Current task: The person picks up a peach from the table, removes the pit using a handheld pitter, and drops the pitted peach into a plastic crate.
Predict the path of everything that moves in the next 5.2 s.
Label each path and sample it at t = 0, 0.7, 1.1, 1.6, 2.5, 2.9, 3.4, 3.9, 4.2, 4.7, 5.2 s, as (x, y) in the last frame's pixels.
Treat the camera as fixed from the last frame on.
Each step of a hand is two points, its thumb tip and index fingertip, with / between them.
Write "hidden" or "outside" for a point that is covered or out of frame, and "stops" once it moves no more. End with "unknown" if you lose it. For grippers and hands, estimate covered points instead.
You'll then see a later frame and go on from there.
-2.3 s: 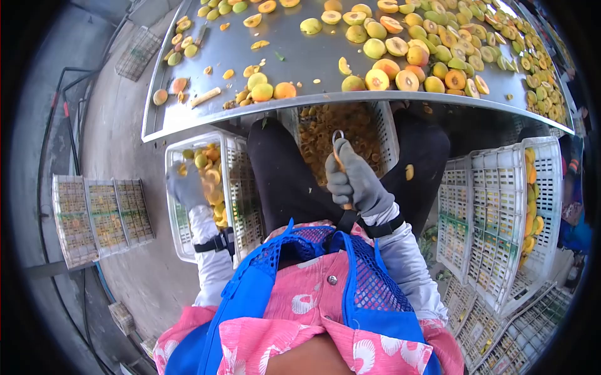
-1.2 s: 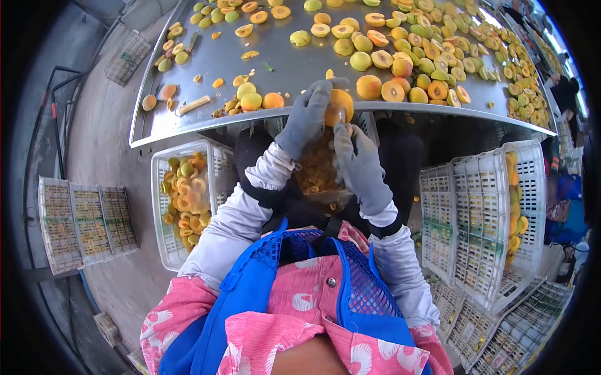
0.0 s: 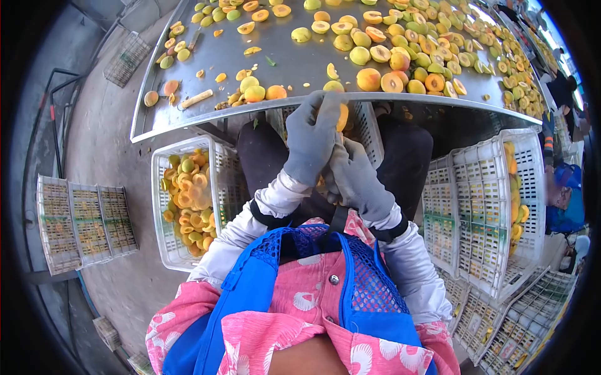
metal loop pitter with wooden handle: (339, 142) (339, 150) (356, 149) (363, 122) (345, 134) (337, 149) (345, 145) (379, 128) (362, 106) (344, 111) (335, 133)
orange peach half: (341, 116) (242, 150) hidden hidden hidden hidden hidden hidden hidden hidden hidden
yellow-green peach half: (333, 88) (333, 88) (338, 82) (333, 76) (346, 112) (324, 118) hidden hidden hidden hidden hidden
large orange peach half: (368, 80) (368, 80) (368, 80) (368, 80) (368, 80) (368, 80) (368, 80) (362, 71) (346, 80) (338, 92) (328, 106)
left hand: (333, 96)/(341, 96) (232, 135)/(237, 139) (335, 85)/(328, 80) (339, 66)/(330, 62) (332, 87)/(353, 101) (315, 95)/(337, 105) (286, 95)/(281, 85) (372, 71)/(364, 58) (347, 78)/(348, 67) (325, 79)/(338, 79) (332, 86)/(325, 92)
right hand: (332, 133)/(324, 155) (346, 130)/(335, 157) (361, 133)/(349, 155) (364, 110)/(354, 131) (336, 129)/(329, 143) (351, 129)/(336, 160) (351, 129)/(340, 152) (382, 118)/(370, 137) (353, 106)/(355, 119) (331, 112)/(339, 118) (325, 120)/(323, 143)

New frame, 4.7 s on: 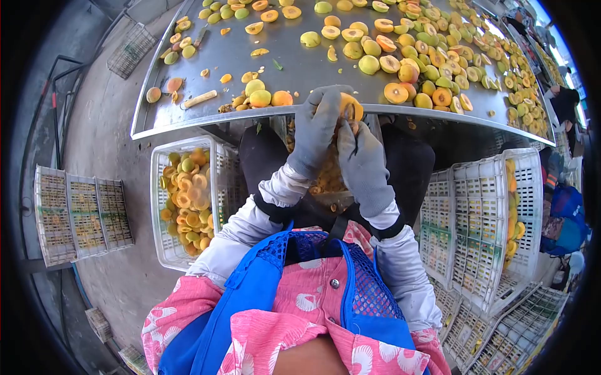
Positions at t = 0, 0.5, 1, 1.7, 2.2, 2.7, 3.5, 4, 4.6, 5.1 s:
metal loop pitter with wooden handle: (353, 127) (343, 151) (336, 170) (338, 169) (334, 165) (317, 168) (336, 149) (345, 141) (322, 148) (319, 150)
large orange peach half: (348, 108) (337, 122) (336, 122) (343, 135) (342, 139) (326, 142) hidden hidden hidden hidden
yellow blushed peach half: (260, 98) (260, 98) (260, 98) (260, 98) (260, 98) (260, 98) (260, 98) (270, 94) (312, 135) (310, 134)
left hand: (337, 95)/(350, 94) (344, 103)/(335, 107) (334, 111)/(344, 115) (350, 124)/(353, 131) (347, 126)/(351, 136) (312, 122)/(335, 132) (244, 105)/(235, 94) (263, 86)/(273, 79) (282, 116)/(315, 118) (290, 115)/(301, 116)
right hand: (340, 128)/(347, 134) (335, 138)/(330, 160) (340, 139)/(331, 179) (344, 146)/(339, 179) (340, 146)/(334, 173) (319, 150)/(315, 179) (334, 141)/(329, 163) (342, 141)/(335, 154) (316, 145)/(313, 164) (307, 157)/(312, 161)

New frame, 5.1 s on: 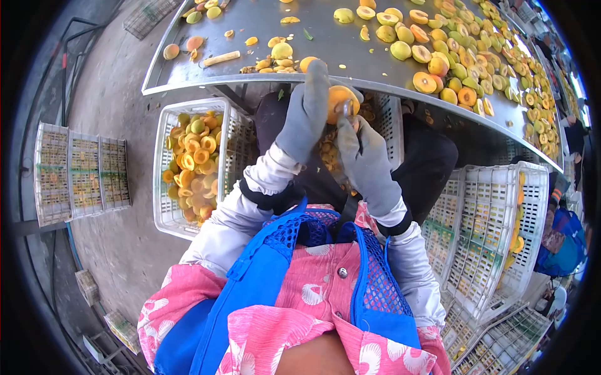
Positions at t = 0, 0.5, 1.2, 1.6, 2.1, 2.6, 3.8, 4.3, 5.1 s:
metal loop pitter with wooden handle: (351, 120) (350, 127) (347, 145) (351, 143) (353, 131) (372, 130) (365, 131) (367, 148) (361, 127)
yellow blushed peach half: (341, 104) (344, 101) (350, 108) (358, 114) hidden hidden hidden hidden hidden
yellow-green peach half: (282, 52) (282, 52) (282, 52) (282, 52) (282, 52) (287, 47) (365, 105) (372, 109) (279, 108)
left hand: (325, 80)/(333, 85) (332, 77)/(341, 97) (349, 86)/(358, 107) (356, 88)/(365, 112) (210, 125)/(203, 126) (299, 50)/(285, 37) (358, 78)/(375, 94) (373, 89)/(374, 102) (263, 89)/(279, 95)
right hand: (339, 125)/(341, 131) (333, 127)/(334, 131) (351, 118)/(344, 155) (361, 121)/(349, 153) (362, 115)/(355, 140) (381, 115)/(368, 134) (357, 118)/(344, 143) (373, 113)/(366, 152) (370, 112)/(363, 137)

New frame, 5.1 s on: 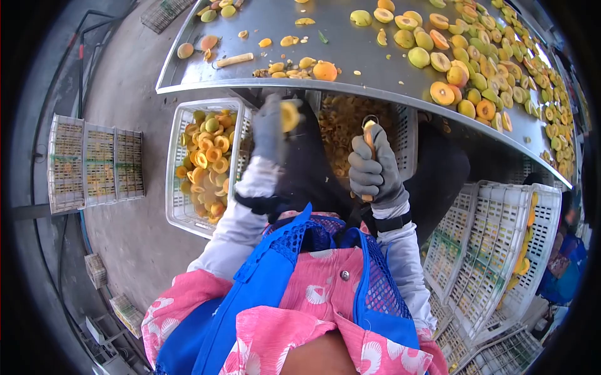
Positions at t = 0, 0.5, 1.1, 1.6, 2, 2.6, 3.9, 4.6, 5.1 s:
metal loop pitter with wooden handle: (369, 142) (377, 129) (369, 104) (369, 135) (366, 156) (364, 145) (409, 117) (388, 141) (376, 169)
orange-red peach half: (325, 71) (333, 68) (364, 88) (372, 109) (378, 118) (230, 111) hidden hidden hidden
olive-yellow peach half: (404, 38) (404, 38) (404, 38) (404, 38) (404, 38) (404, 38) (404, 94) (391, 117) (379, 116)
left hand: (272, 97)/(289, 102) (341, 70)/(332, 58) (357, 70)/(368, 72) (366, 81)/(381, 99) (381, 95)/(381, 112) (249, 103)/(233, 93) (402, 77)/(410, 82) (380, 87)/(398, 98) (388, 103)/(389, 114)
right hand: (381, 127)/(370, 155) (387, 114)/(373, 135) (360, 106)/(359, 119) (360, 123)/(349, 153) (375, 126)/(364, 166) (374, 127)/(362, 159) (401, 116)/(391, 127) (379, 139)/(383, 144) (386, 136)/(370, 177)

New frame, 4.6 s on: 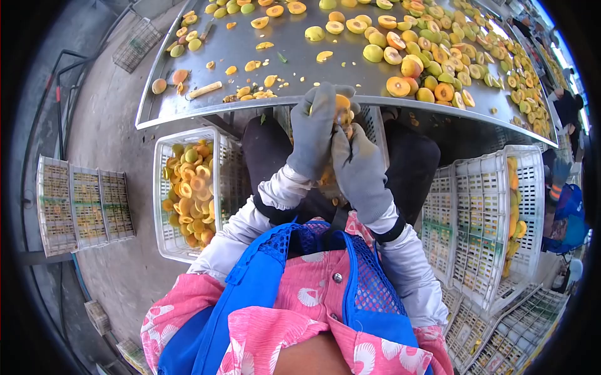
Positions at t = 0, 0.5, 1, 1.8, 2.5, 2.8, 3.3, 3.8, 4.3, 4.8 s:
metal loop pitter with wooden handle: (347, 132) (341, 159) (339, 158) (332, 155) (389, 133) (393, 113) (366, 113) (350, 131) (351, 133) (343, 149)
olive-yellow peach half: (343, 109) (335, 113) (346, 123) (288, 123) hidden hidden hidden hidden hidden hidden
pale green peach half: (373, 53) (373, 53) (373, 53) (373, 53) (379, 48) (369, 56) (356, 97) (338, 110) (345, 106) (350, 120)
left hand: (329, 87)/(348, 93) (341, 100)/(345, 110) (343, 100)/(353, 120) (276, 111)/(299, 114) (376, 68)/(380, 48) (371, 58)/(365, 49) (355, 87)/(356, 88) (340, 91)/(344, 100) (341, 87)/(352, 94) (351, 101)/(356, 118)
right hand: (337, 131)/(343, 137) (344, 128)/(337, 167) (340, 129)/(334, 163) (337, 134)/(327, 166) (394, 130)/(378, 145) (392, 111)/(380, 125) (355, 114)/(355, 125) (336, 133)/(345, 142) (342, 124)/(328, 152) (352, 126)/(344, 165)

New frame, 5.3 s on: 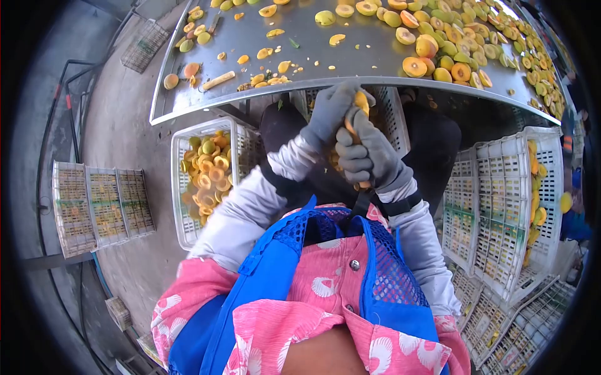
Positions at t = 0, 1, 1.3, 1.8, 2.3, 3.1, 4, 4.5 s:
metal loop pitter with wooden handle: (350, 128) (420, 114) (427, 114) (380, 108) (374, 119) (372, 136) (358, 96) (375, 76)
yellow peach half: (406, 36) (408, 35) (395, 40) (373, 86) (369, 96) (381, 107) hidden hidden
green peach half: (325, 18) (325, 18) (325, 18) (325, 18) (325, 18) (325, 18) (327, 17) (354, 61)
left hand: (361, 87)/(374, 108) (410, 34)/(398, 27) (396, 37)/(384, 32) (365, 66)/(380, 73) (352, 74)/(378, 81) (380, 87)/(388, 106) (329, 18)/(323, 1) (358, 63)/(354, 45)
right hand: (360, 109)/(352, 142) (425, 110)/(409, 129) (432, 107)/(417, 120) (369, 110)/(364, 118) (363, 122)/(362, 118) (377, 115)/(369, 151) (361, 90)/(354, 111) (370, 78)/(364, 91)

